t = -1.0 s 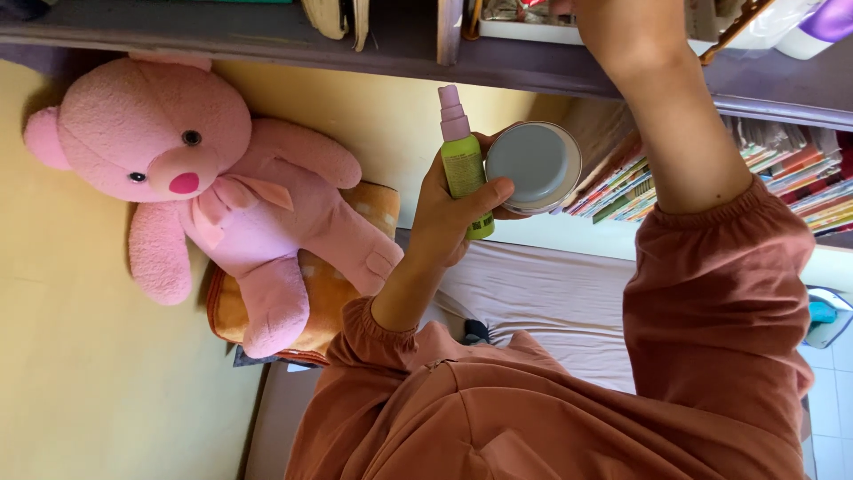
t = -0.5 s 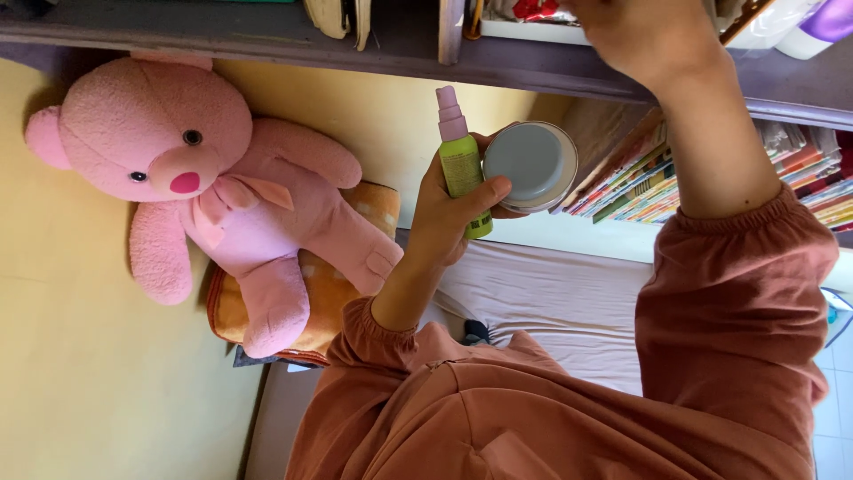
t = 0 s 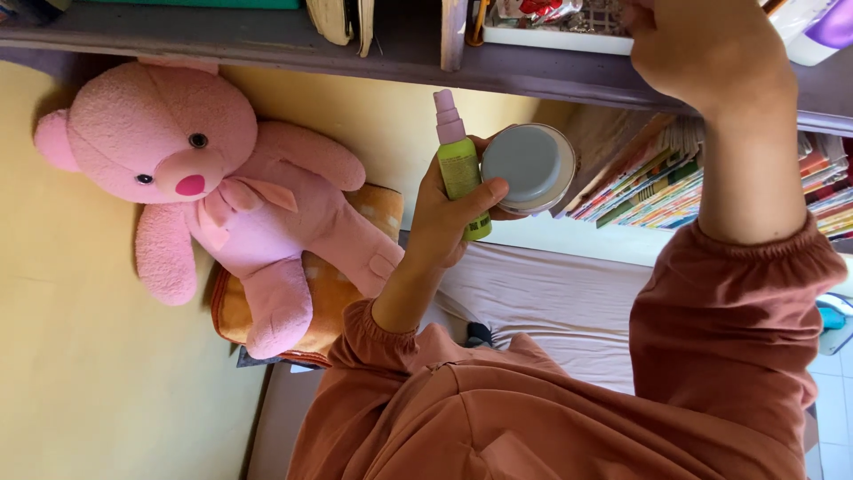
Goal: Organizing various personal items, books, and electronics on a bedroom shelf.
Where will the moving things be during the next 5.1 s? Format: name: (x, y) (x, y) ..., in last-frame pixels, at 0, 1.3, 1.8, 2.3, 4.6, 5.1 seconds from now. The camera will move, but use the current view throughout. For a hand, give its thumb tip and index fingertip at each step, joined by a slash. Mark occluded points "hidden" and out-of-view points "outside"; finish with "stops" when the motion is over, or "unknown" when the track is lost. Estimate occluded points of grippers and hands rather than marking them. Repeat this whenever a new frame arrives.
green spray bottle with pink cap: (460, 168) (472, 166) (472, 166) (475, 149) (842, 53) (849, 61)
round jar with grey-blue lid: (528, 168) (540, 169) (540, 167) (550, 151) hidden hidden
left hand: (502, 182)/(490, 148) (514, 180)/(501, 146) (513, 181)/(501, 146) (518, 168)/(503, 126) unknown

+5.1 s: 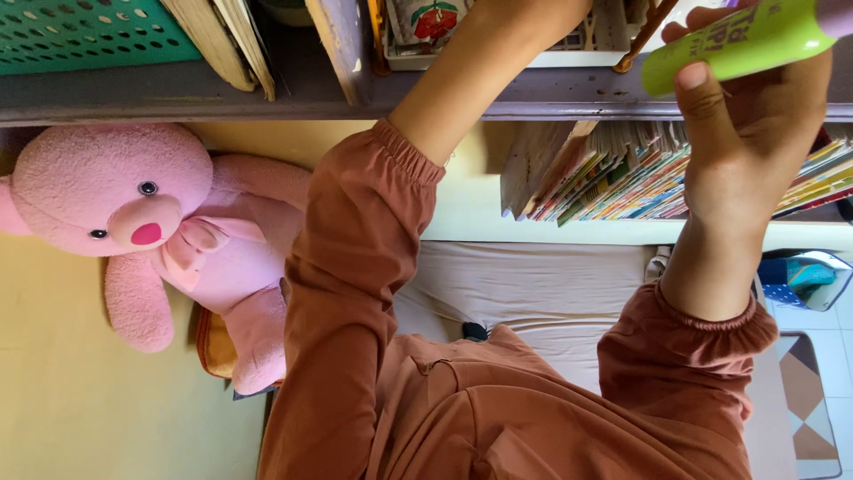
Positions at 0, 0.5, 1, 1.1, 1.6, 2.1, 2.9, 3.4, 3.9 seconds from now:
green spray bottle with pink cap: (753, 40) (745, 17) (714, 2) outside outside outside outside outside hidden
right hand: (684, 73)/(741, 25) (668, 66)/outside (653, 47)/outside (655, 48)/outside (638, 19)/outside outside (572, 10)/outside outside (514, 219)/(519, 210)

